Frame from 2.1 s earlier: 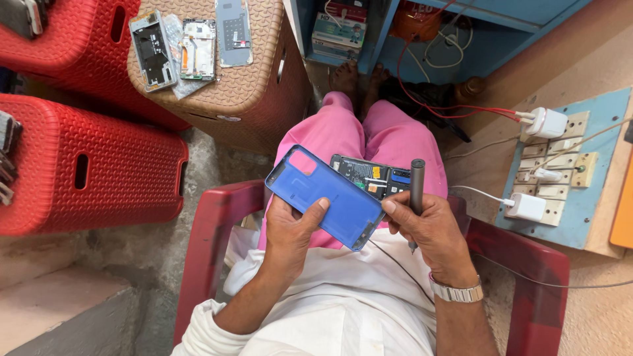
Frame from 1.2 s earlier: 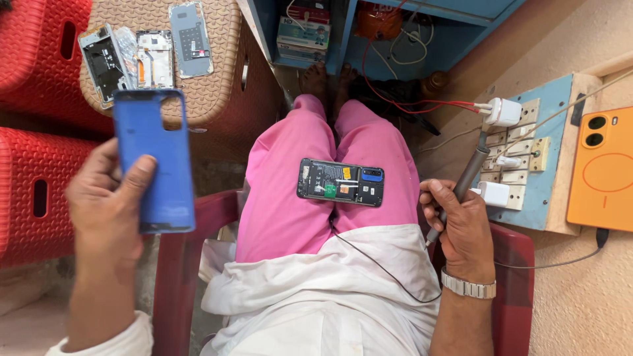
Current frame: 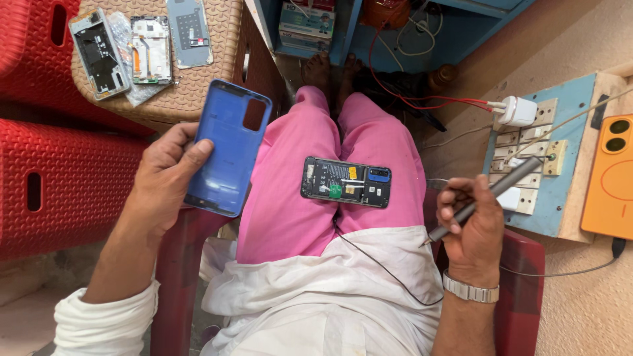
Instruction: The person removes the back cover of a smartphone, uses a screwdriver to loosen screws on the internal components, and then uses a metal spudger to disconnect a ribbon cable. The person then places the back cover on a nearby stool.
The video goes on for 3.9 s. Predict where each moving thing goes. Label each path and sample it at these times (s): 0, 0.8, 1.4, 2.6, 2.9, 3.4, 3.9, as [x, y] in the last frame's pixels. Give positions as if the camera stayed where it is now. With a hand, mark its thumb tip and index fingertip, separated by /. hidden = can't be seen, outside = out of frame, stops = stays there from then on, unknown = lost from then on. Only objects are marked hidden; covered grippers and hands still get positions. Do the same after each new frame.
blue phone back cover: [228, 148] [224, 157] [221, 154] [145, 104] [132, 59] [137, 44] [137, 50]
black smartphone with exposed internals: [346, 183] [346, 183] [347, 180] [348, 181] [347, 181] [349, 183] [356, 172]
grey pen-shaped screwdriver: [482, 201] [459, 198] [411, 182] [348, 185] [346, 183] [347, 182] [368, 183]
left hand: [209, 142]/[217, 131] [205, 158]/[209, 143] [202, 155]/[206, 139] [128, 104]/[126, 91] [120, 56]/[117, 41] [117, 45]/[95, 22] [288, 173]/[278, 142]
right hand: [486, 179]/[457, 185] [449, 178]/[432, 187] [376, 196]/[388, 173] [331, 209]/[346, 159] [328, 208]/[343, 155] [331, 207]/[344, 155] [340, 201]/[367, 161]

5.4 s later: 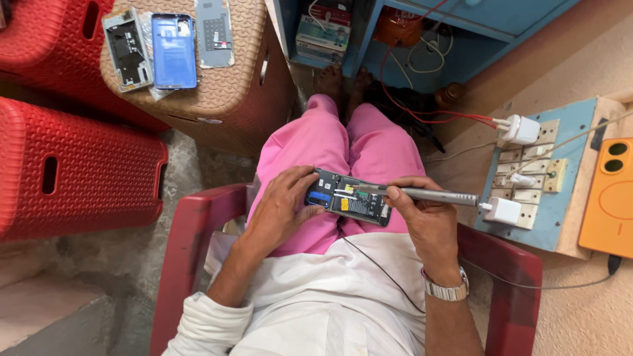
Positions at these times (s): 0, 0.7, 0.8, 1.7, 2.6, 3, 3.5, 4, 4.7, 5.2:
grey pen-shaped screwdriver: [415, 194] [406, 174] [398, 171] [373, 153] [377, 152] [362, 151] [356, 150] [357, 154] [461, 201] [445, 191]
left hand: [321, 214]/[317, 175] [326, 220]/[319, 158] [325, 218]/[319, 157] [326, 217]/[318, 158] [326, 216]/[318, 158] [323, 217]/[317, 158] [324, 218]/[316, 157] [325, 219]/[316, 158] [372, 229]/[379, 193] [372, 228]/[378, 195]
right hand: [394, 191]/[394, 181] [371, 172]/[372, 164] [363, 168]/[365, 161] [340, 166]/[344, 158] [340, 167]/[346, 159] [333, 166]/[339, 159] [327, 169]/[337, 164] [330, 169]/[337, 158] [425, 193]/[432, 189] [410, 186]/[418, 181]

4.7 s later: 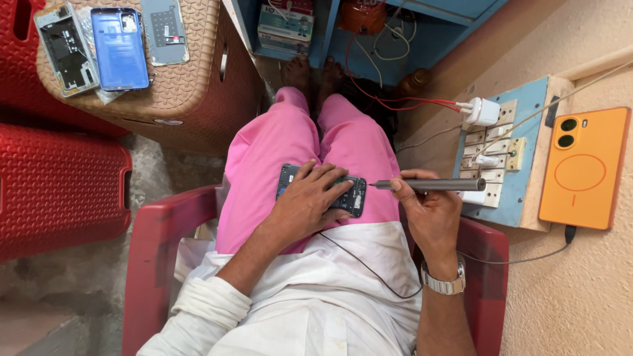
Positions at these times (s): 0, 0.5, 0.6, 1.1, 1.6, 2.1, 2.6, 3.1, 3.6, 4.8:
grey pen-shaped screwdriver: [428, 185] [413, 177] [412, 176] [404, 171] [396, 169] [395, 169] [395, 168] [396, 168] [406, 171] [434, 192]
left hand: [347, 219]/[351, 183] [346, 219]/[350, 185] [347, 219]/[351, 185] [346, 219]/[351, 185] [344, 223]/[348, 188] [344, 223]/[348, 188] [344, 222]/[348, 187] [344, 222]/[348, 187] [343, 221]/[347, 184] [377, 36]/[364, 26]
right hand: [394, 180]/[400, 175] [379, 174]/[387, 169] [379, 174]/[387, 169] [370, 172]/[386, 169] [365, 172]/[377, 173] [364, 172]/[378, 173] [364, 173]/[378, 174] [365, 172]/[378, 172] [375, 172]/[386, 169] [406, 185]/[412, 179]

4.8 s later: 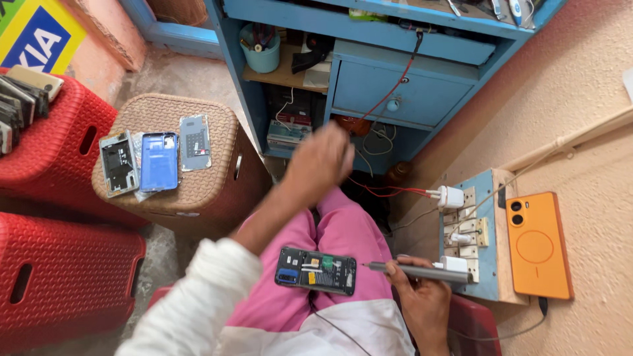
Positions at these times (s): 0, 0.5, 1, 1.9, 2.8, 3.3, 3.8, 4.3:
grey pen-shaped screwdriver: [418, 273] [420, 281] [420, 277] [401, 264] [394, 260] [385, 254] stops
right hand: [392, 267]/[398, 261] [395, 273]/[401, 270] [396, 270]/[400, 263] [373, 259]/[380, 259] [367, 258]/[378, 257] [360, 256]/[374, 257] stops

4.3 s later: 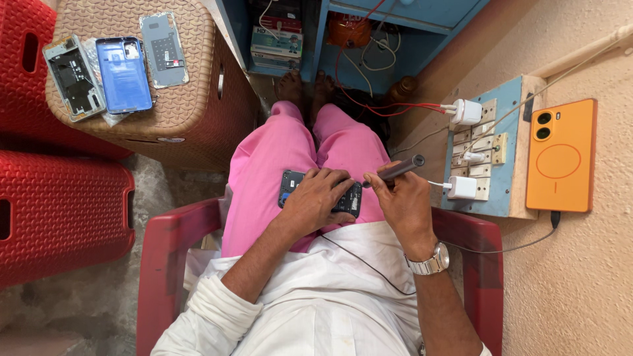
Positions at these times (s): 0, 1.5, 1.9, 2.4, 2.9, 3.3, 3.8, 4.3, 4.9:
black smartphone with exposed internals: [319, 194] [321, 192] [321, 189] [321, 189] [321, 189] [320, 194] [321, 180] stops
grey pen-shaped screwdriver: [394, 172] [412, 179] [441, 181] [417, 202] [427, 195] [417, 198] [411, 179] [407, 174] [393, 165]
left hand: [351, 222]/[352, 180] [356, 196]/[358, 188] [360, 27]/[348, 22] outside unknown
right hand: [366, 175]/[379, 175] [385, 178]/[393, 173] [413, 174]/[416, 171] [402, 188]/[410, 190] [401, 190]/[407, 185] [389, 190]/[395, 187] [384, 173]/[390, 172] [380, 169]/[387, 168] [365, 166]/[379, 168]

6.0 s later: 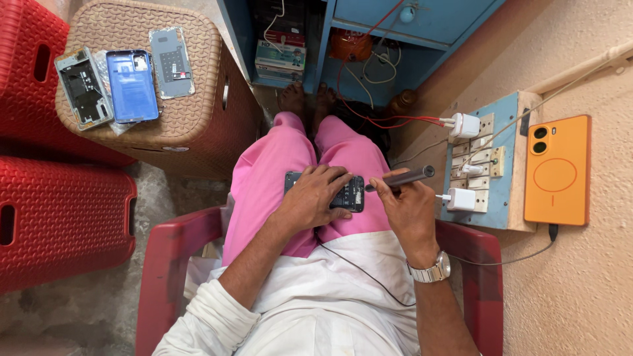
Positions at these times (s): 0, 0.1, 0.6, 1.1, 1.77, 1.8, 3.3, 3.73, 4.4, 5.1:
grey pen-shaped screwdriver: [400, 179] [399, 180] [389, 178] [387, 174] [401, 184] [401, 184] [393, 180] [395, 180] [403, 179] [407, 202]
right hand: [371, 180]/[383, 181] [372, 180]/[384, 181] [364, 183]/[378, 180] [363, 182]/[378, 176] [373, 185]/[383, 180] [373, 185]/[383, 180] [364, 185]/[377, 182] [366, 185]/[377, 182] [374, 182]/[384, 176] [378, 201]/[389, 198]

